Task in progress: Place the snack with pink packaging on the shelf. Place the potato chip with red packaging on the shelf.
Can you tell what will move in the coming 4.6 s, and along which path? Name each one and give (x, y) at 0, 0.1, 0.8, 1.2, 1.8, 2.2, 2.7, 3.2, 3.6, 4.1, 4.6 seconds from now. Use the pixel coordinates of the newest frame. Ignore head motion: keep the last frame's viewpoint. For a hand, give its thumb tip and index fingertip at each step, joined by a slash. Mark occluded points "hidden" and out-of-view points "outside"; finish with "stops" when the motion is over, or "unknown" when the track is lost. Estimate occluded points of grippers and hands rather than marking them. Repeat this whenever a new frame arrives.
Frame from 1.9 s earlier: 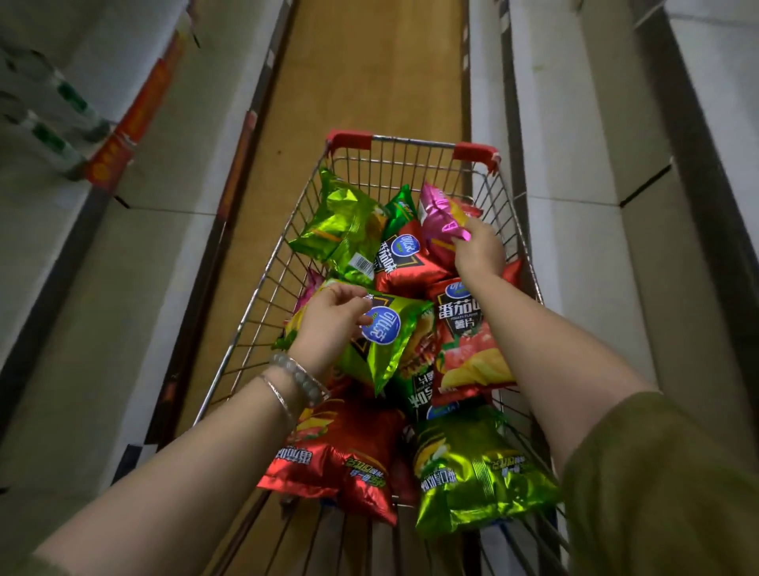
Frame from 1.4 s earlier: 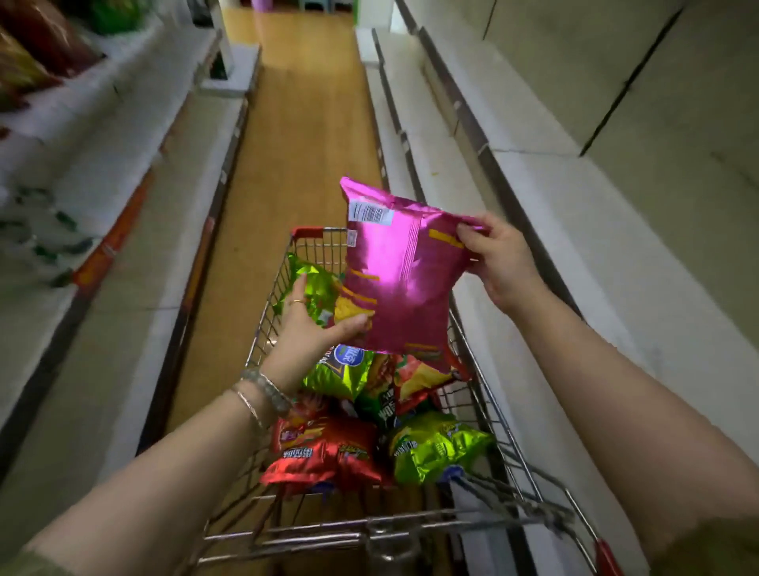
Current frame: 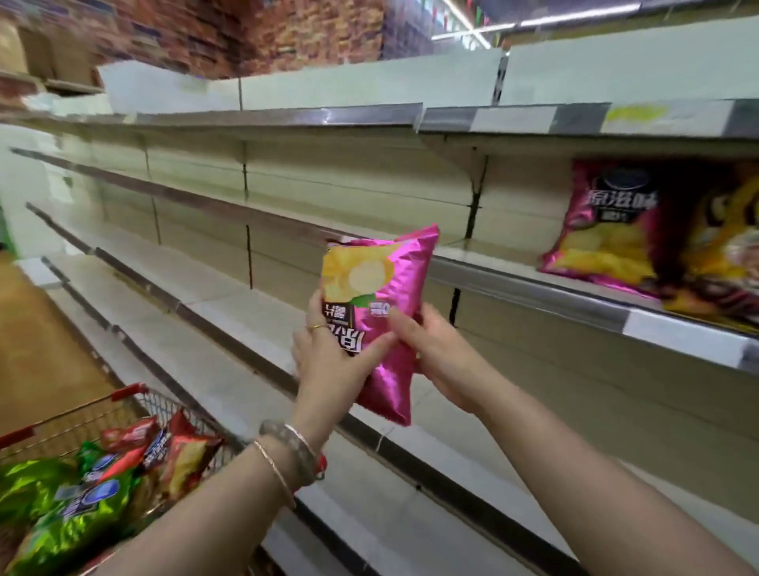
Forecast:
pink potato chip bag: (377, 318) (411, 308) (520, 271) (417, 234) (563, 226) (591, 225) (604, 225) (600, 223) (563, 218) stops
left hand: (404, 333)/(328, 279) (451, 343)/(381, 260) (506, 233)/(509, 238) (397, 224)/(416, 221) (496, 235)/(490, 227) (580, 273)/(531, 206) (631, 281)/(556, 207) (571, 294)/(529, 238) (353, 318)/(323, 285) (127, 385)/(96, 374) (80, 477)/(54, 483)
right hand: (375, 314)/(375, 302) (407, 314)/(409, 292) (536, 251)/(534, 233) (492, 244)/(497, 255) (623, 225)/(620, 229) (651, 180)/(657, 185) (622, 198)/(710, 176) (575, 208)/(584, 206) (348, 262)/(345, 270) (136, 330)/(134, 334) (129, 432)/(137, 421)

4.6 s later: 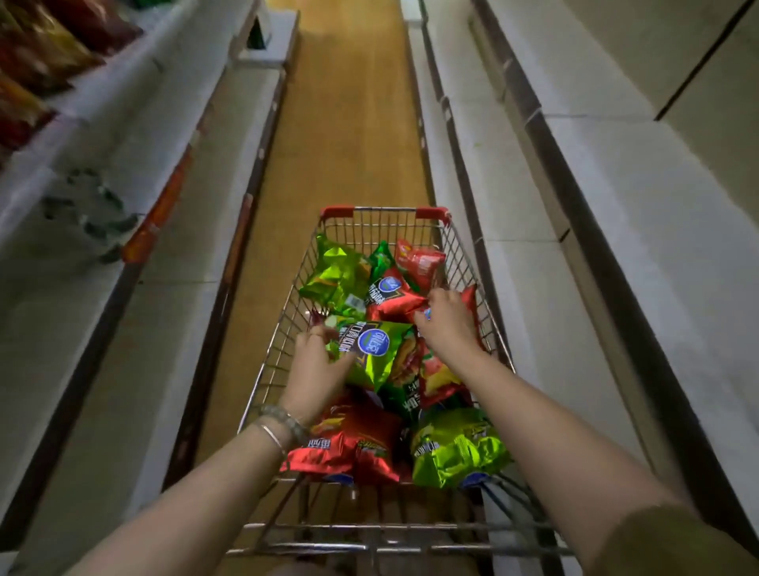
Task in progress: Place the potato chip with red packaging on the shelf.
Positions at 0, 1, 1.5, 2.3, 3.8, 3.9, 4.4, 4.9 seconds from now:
red tomato potato chip bag: (445, 354) (451, 314) (410, 286) hidden hidden hidden hidden hidden
left hand: (356, 352)/(337, 334) (401, 350)/(373, 346) (411, 321)/(392, 293) unknown
right hand: (417, 310)/(430, 295) (437, 337)/(492, 301) (432, 311)/(478, 264) unknown

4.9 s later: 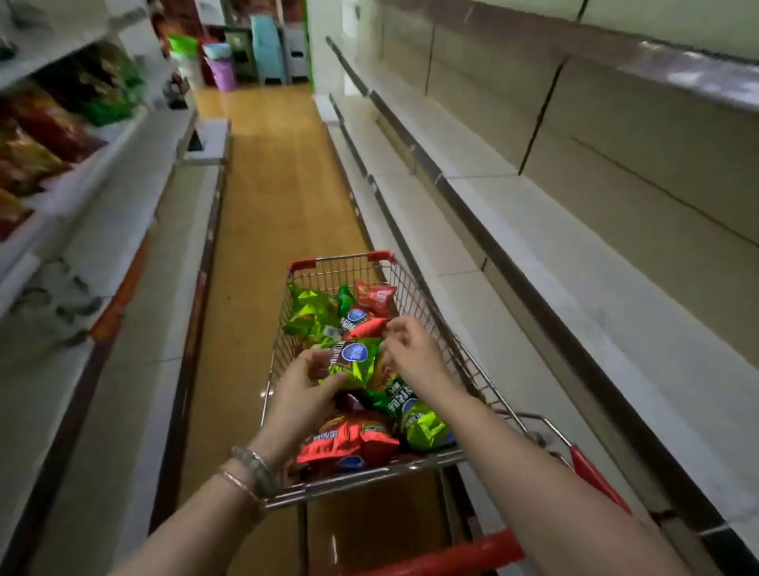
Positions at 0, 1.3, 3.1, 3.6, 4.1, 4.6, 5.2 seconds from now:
red tomato potato chip bag: (347, 442) (377, 340) hidden hidden hidden hidden hidden
left hand: (343, 374)/(337, 356) (370, 376)/(341, 341) unknown
right hand: (386, 343)/(379, 330) (395, 293)/(377, 300) unknown

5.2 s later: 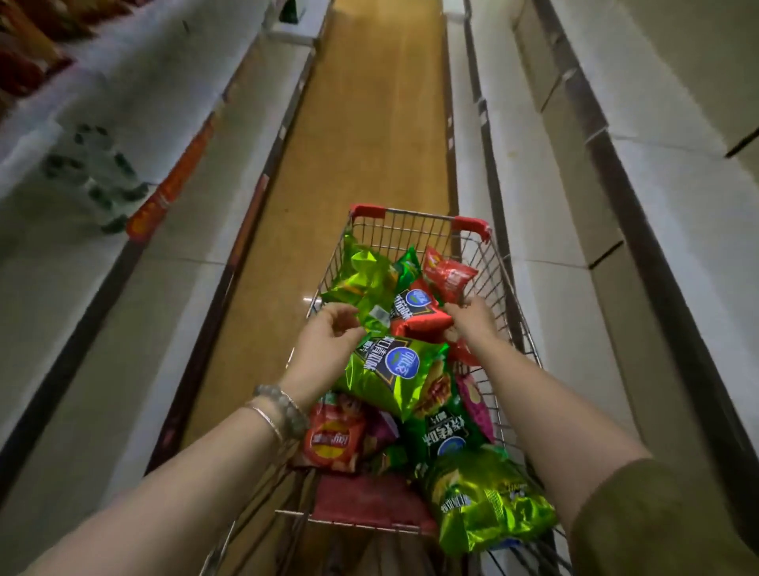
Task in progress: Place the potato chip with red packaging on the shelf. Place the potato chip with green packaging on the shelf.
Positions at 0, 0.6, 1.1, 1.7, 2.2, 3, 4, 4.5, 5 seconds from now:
red tomato potato chip bag: (419, 311) (438, 290) (564, 292) hidden hidden hidden hidden hidden hidden
wire shopping cart with red handle: (397, 398) (397, 398) (397, 398) (397, 398) (397, 398) (397, 398) (397, 398) (397, 398) (409, 422)
left hand: (362, 328)/(360, 311) (383, 339)/(379, 324) (486, 326)/(420, 233) unknown
right hand: (445, 304)/(448, 305) (464, 284)/(468, 278) (685, 232)/(692, 197) unknown

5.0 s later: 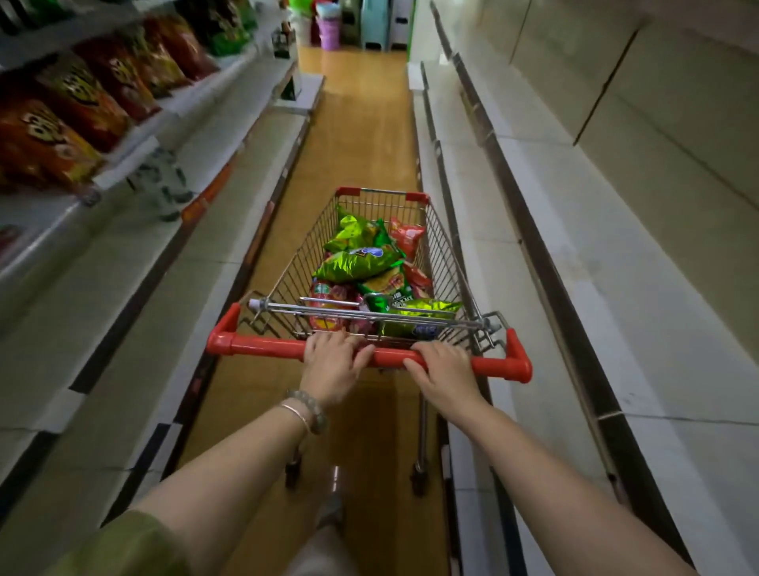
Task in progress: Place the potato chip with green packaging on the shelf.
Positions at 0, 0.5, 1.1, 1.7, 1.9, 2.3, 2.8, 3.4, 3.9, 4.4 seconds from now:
green cucumber potato chip bag: (421, 315) (421, 315) (421, 315) (421, 315) (415, 225) (419, 155) (461, 30) outside outside outside
wire shopping cart with red handle: (374, 285) (378, 242) (387, 190) stops
left hand: (372, 340)/(366, 333) (381, 275)/(377, 277) (396, 209)/(389, 214) (397, 164)/(396, 167) (393, 170)/(391, 175) (404, 176)/(393, 160) (461, 91)/(454, 86) outside outside outside
right hand: (405, 354)/(409, 343) (408, 286)/(410, 283) (414, 223)/(414, 229) (419, 209)/(422, 204) (427, 239)/(427, 221) (425, 167)/(429, 167) (506, 19)/(517, 40) outside outside outside

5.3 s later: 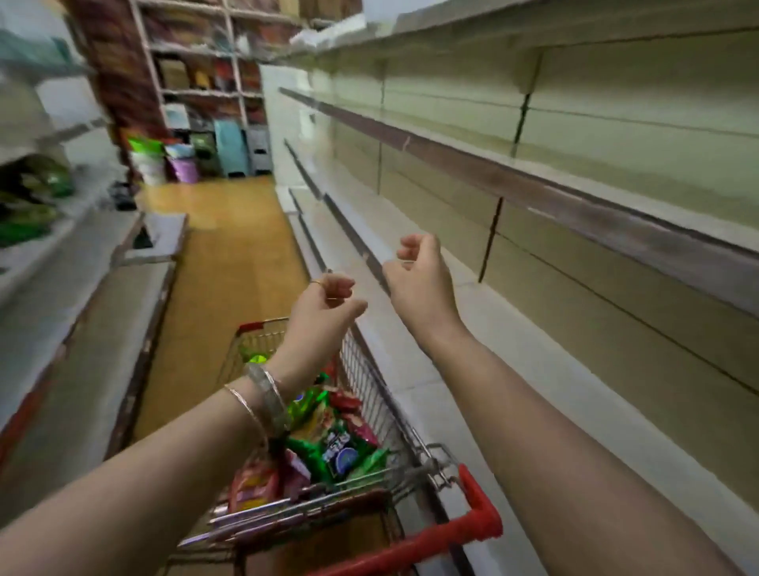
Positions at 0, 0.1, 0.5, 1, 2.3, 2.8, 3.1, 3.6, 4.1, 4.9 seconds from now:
green cucumber potato chip bag: (276, 407) (276, 407) (276, 407) (286, 399) outside hidden hidden hidden outside hidden
left hand: (364, 301)/(358, 286) (304, 315)/(296, 304) (255, 370)/(247, 364) (253, 402)/(248, 395) (730, 349)/(633, 268) unknown
right hand: (389, 259)/(400, 238) (332, 281)/(342, 265) (286, 369)/(297, 373) (285, 405)/(295, 409) outside unknown

